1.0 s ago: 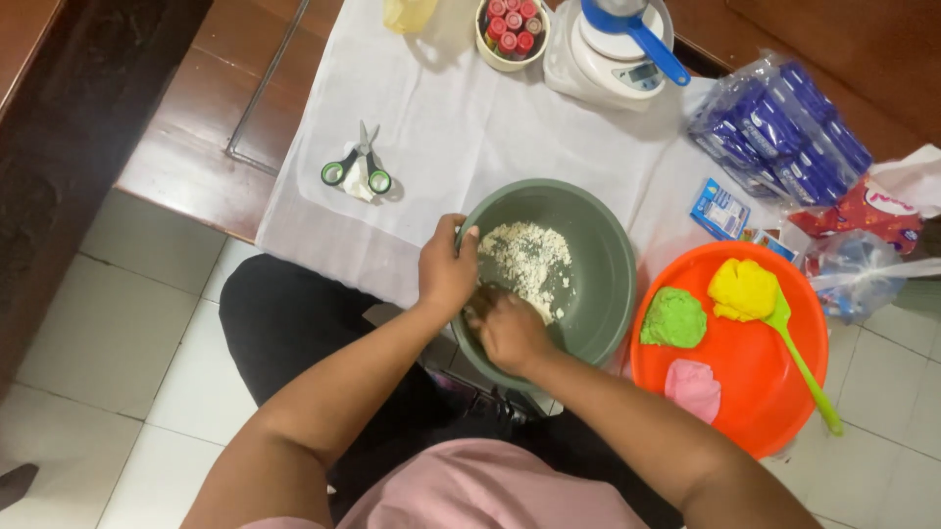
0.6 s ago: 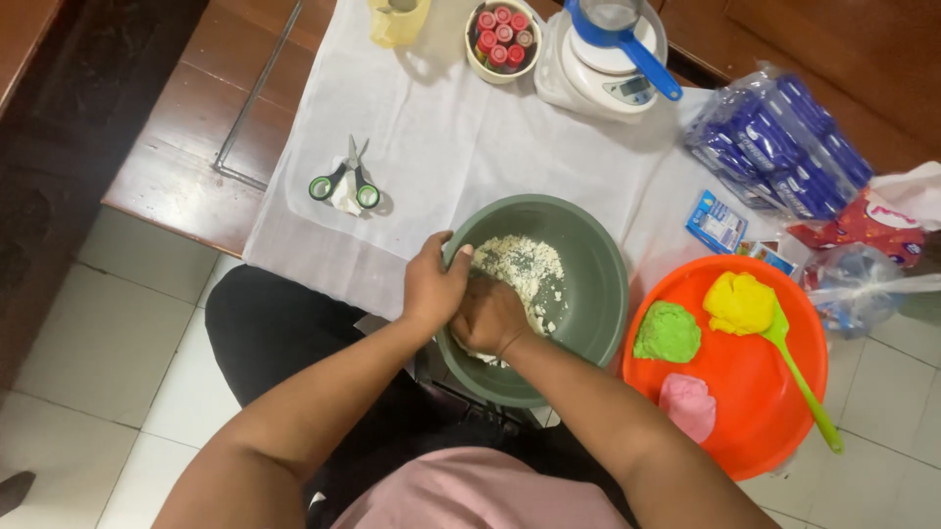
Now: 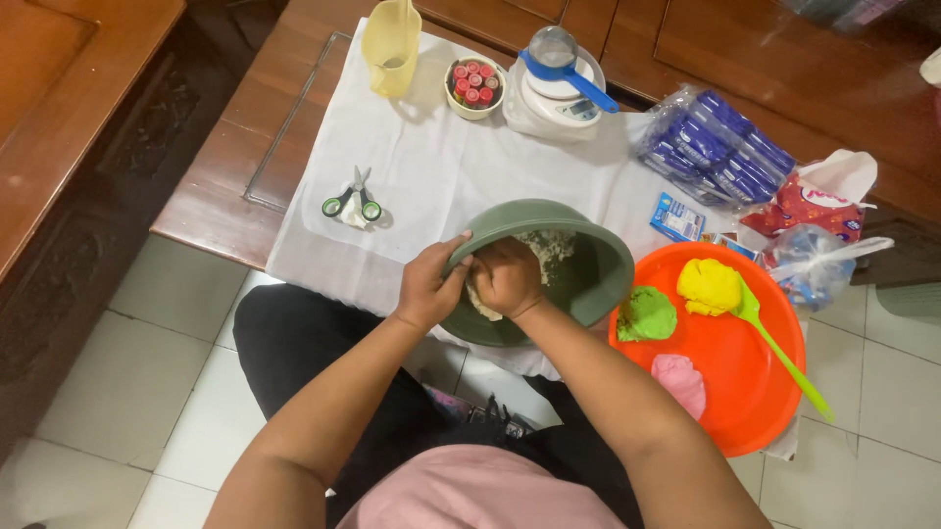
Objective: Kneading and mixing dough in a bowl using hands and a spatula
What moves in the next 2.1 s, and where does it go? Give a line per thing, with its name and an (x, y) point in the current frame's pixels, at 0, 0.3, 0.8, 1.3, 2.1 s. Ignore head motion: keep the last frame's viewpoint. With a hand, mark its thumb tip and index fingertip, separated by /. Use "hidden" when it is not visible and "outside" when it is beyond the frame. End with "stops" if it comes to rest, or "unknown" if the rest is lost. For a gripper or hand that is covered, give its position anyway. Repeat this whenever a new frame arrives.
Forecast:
green mixing bowl: (534, 272) (514, 266) (514, 267) (514, 255) (518, 263)
white crumbly dough: (507, 276) (494, 290) (490, 312) (489, 299) (498, 298)
left hand: (469, 258)/(467, 237) (468, 221)/(468, 207) (470, 212)/(466, 210) (449, 221)/(445, 218) (483, 215)/(470, 189)
right hand: (467, 260)/(473, 264) (489, 266)/(494, 266) (461, 307)/(475, 301) (500, 298)/(492, 263) (552, 237)/(544, 234)

